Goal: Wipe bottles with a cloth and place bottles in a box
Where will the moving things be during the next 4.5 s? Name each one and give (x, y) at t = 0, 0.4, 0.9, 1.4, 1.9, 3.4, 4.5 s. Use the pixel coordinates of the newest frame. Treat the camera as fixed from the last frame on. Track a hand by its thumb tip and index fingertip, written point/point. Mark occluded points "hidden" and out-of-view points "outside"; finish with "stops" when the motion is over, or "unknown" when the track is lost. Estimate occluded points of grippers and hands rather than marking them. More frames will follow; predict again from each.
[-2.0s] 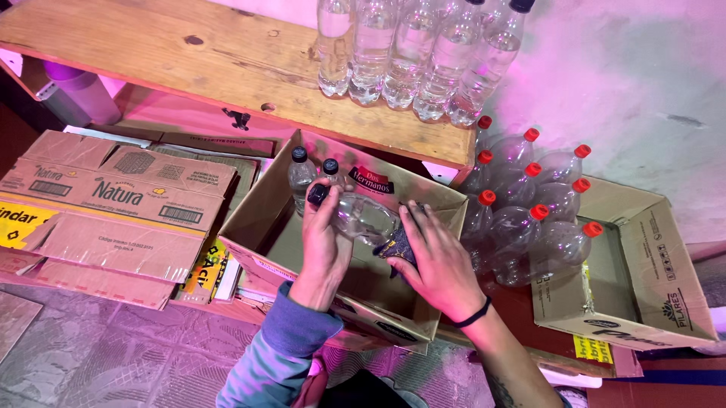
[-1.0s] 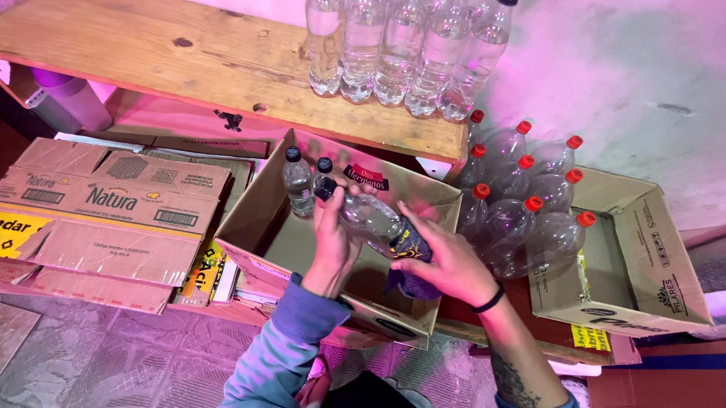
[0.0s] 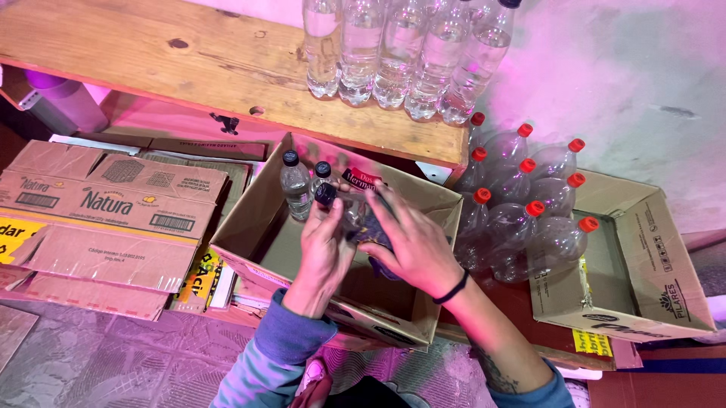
dark blue cloth with yellow print: (374, 236) (408, 252) (409, 258) (407, 256) (409, 254) (412, 255) (359, 224)
clear bottle with black cap: (352, 213) (367, 194) (350, 200) (352, 204) (361, 200) stops
clear bottle with black cap: (479, 65) (479, 65) (479, 65) (479, 65) (479, 65) (425, 121) (351, 216)
left hand: (335, 200)/(333, 186) (358, 167)/(353, 143) (360, 190)/(358, 166) (356, 197)/(357, 170) (443, 130)/(448, 82) (434, 35)/(428, 27) (324, 185)/(326, 179)
right hand: (358, 249)/(359, 196) (412, 247)/(406, 216) (413, 248)/(409, 219) (409, 250)/(407, 222) (413, 253)/(404, 221) (417, 249)/(411, 221) (348, 244)/(354, 192)

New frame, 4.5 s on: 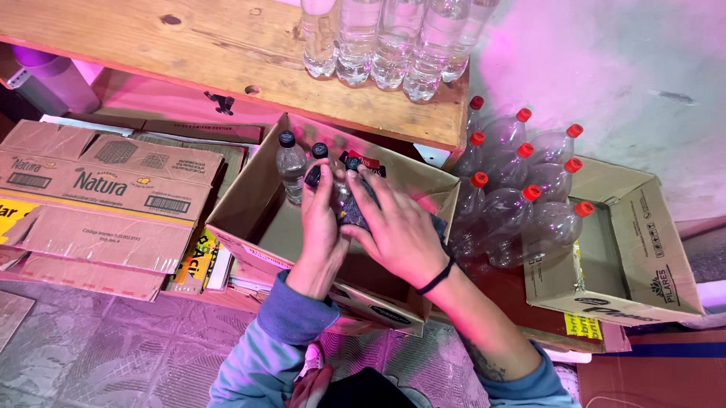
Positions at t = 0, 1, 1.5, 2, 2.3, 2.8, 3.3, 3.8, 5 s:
dark blue cloth with yellow print: (357, 209) (361, 187) (378, 211) (420, 236) (443, 257) (424, 254) (379, 247) (395, 275) (407, 256)
clear bottle with black cap: (349, 202) (353, 189) (350, 188) (378, 206) (387, 212) (369, 231) (337, 223) (342, 227) (362, 197)
left hand: (322, 170)/(324, 164) (336, 168)/(352, 162) (323, 159)/(335, 151) (347, 183)/(352, 170) (371, 203)/(366, 166) (353, 225)/(347, 190) (316, 217)/(315, 195) (313, 212)/(325, 179) (351, 168)/(355, 145)
right hand: (346, 229)/(352, 177) (343, 214)/(367, 146) (368, 229)/(385, 182) (411, 254)/(416, 201) (433, 270)/(432, 212) (416, 292)/(413, 244) (367, 276)/(359, 230) (387, 287)/(382, 235) (400, 251)/(393, 216)

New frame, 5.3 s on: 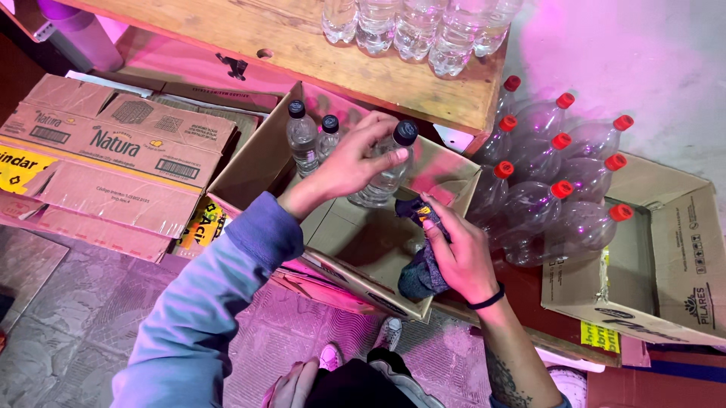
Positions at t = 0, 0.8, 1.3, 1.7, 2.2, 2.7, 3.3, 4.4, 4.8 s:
dark blue cloth with yellow print: (421, 252) (425, 256) (425, 261) (429, 258) (426, 250) (483, 207) (396, 240) (398, 234) (412, 244)
clear bottle with black cap: (386, 168) (396, 176) (403, 172) stops
clear bottle with black cap: (458, 32) (458, 32) (458, 32) (458, 32) (470, 6) (410, 91) (359, 191) (361, 187) (355, 183)
left hand: (405, 155)/(409, 130) (389, 174)/(402, 147) (429, 151)/(427, 97) (506, 1)/outside (508, 6)/outside (441, 76)/(426, 11) (341, 173)/(339, 143) (336, 174)/(337, 159) (324, 167)/(343, 127)
right hand: (426, 222)/(421, 194) (434, 237)/(418, 220) (428, 237)/(415, 217) (433, 237)/(420, 214) (432, 239)/(421, 216) (503, 205)/(502, 163) (388, 259)/(397, 207) (381, 246)/(393, 189) (392, 258)/(406, 192)

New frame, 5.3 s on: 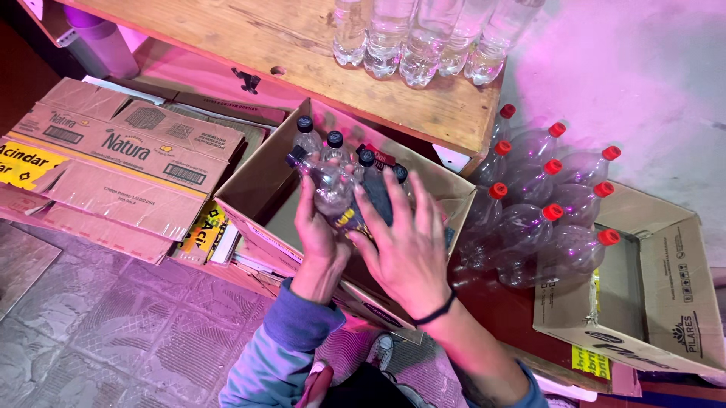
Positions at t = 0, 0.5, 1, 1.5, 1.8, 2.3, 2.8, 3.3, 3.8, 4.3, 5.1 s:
dark blue cloth with yellow print: (374, 206) (362, 201) (373, 208) (385, 241) (403, 214) (403, 212) (388, 245) (372, 215) (377, 208) (389, 240) (377, 203)
clear bottle with black cap: (335, 190) (339, 189) (341, 182) (343, 204) (337, 192) (343, 192) (348, 196) (346, 190) (349, 179) (349, 202) (347, 193)
left hand: (307, 176)/(321, 154) (325, 189)/(326, 166) (329, 172)/(322, 158) (319, 179)/(331, 160) (318, 178)/(341, 164) (325, 176)/(345, 170) (318, 182)/(330, 167) (330, 178)/(329, 168) (328, 169)/(335, 158) (314, 177)/(337, 155) (330, 179)/(340, 169)
right hand: (352, 231)/(361, 193) (343, 230)/(341, 185) (362, 226)/(364, 173) (371, 262)/(376, 217) (333, 216)/(329, 172) (337, 223)/(326, 180) (382, 270)/(400, 233) (363, 245)/(371, 198) (369, 231)/(373, 173) (376, 270)/(385, 222) (344, 224)/(337, 179)

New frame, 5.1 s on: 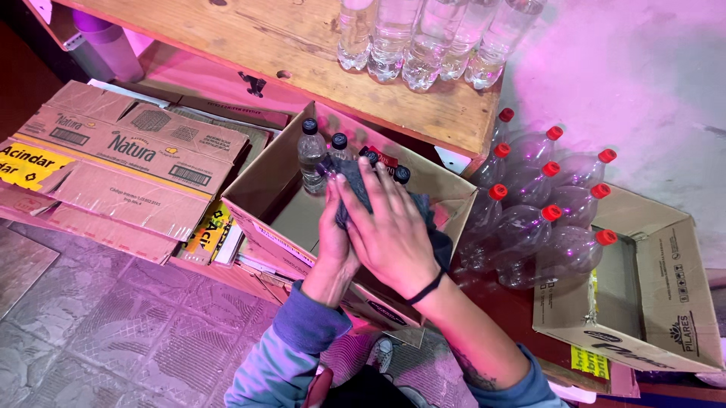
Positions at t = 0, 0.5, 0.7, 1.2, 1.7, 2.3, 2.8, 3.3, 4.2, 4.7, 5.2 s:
dark blue cloth with yellow print: (380, 202) (396, 229) (402, 242) (374, 202) (371, 201) (404, 253) (365, 206) (393, 214) (383, 230) (388, 237) (380, 230)
clear bottle with black cap: (349, 193) (352, 186) (354, 195) (341, 185) (341, 191) (358, 209) (340, 202) (348, 199) (357, 204) (350, 207) (350, 202)
left hand: (333, 178)/(343, 169) (322, 170)/(324, 158) (330, 183)/(335, 154) (325, 176)/(331, 166) (327, 183)/(325, 180) (334, 180)/(347, 158) (312, 167)/(340, 165) (323, 183)/(340, 177) (332, 174)/(347, 170) (319, 170)/(321, 174) (321, 177)/(322, 164)
right hand: (347, 222)/(341, 178) (388, 246)/(394, 198) (389, 257)/(391, 202) (354, 231)/(348, 186) (348, 224)/(337, 181) (385, 272)/(391, 209) (333, 235)/(339, 181) (341, 222)/(332, 180) (367, 248)/(380, 194) (377, 253)/(383, 207) (373, 253)/(377, 208)

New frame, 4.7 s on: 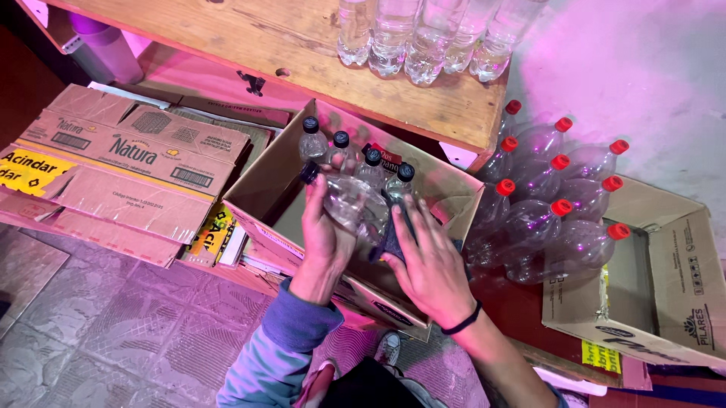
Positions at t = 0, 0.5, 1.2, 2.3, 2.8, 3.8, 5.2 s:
dark blue cloth with yellow print: (394, 235) (385, 228) (413, 280) (415, 270) (437, 224) (448, 221) (407, 260)
clear bottle with black cap: (354, 205) (354, 200) (431, 206) stops
clear bottle with black cap: (432, 39) (432, 39) (432, 39) (432, 39) (432, 39) (444, 30) (359, 215)
left hand: (321, 168)/(324, 171) (324, 175)/(325, 161) (448, 197)/(448, 171) (444, 148)/(448, 109) (473, 12)/outside outside (317, 187)/(326, 182)
right hand: (382, 251)/(388, 205) (379, 251)/(381, 206) (419, 282)/(413, 259) (420, 257)/(413, 230) (448, 211)/(446, 188) (469, 204)/(458, 188) (393, 277)/(394, 231)

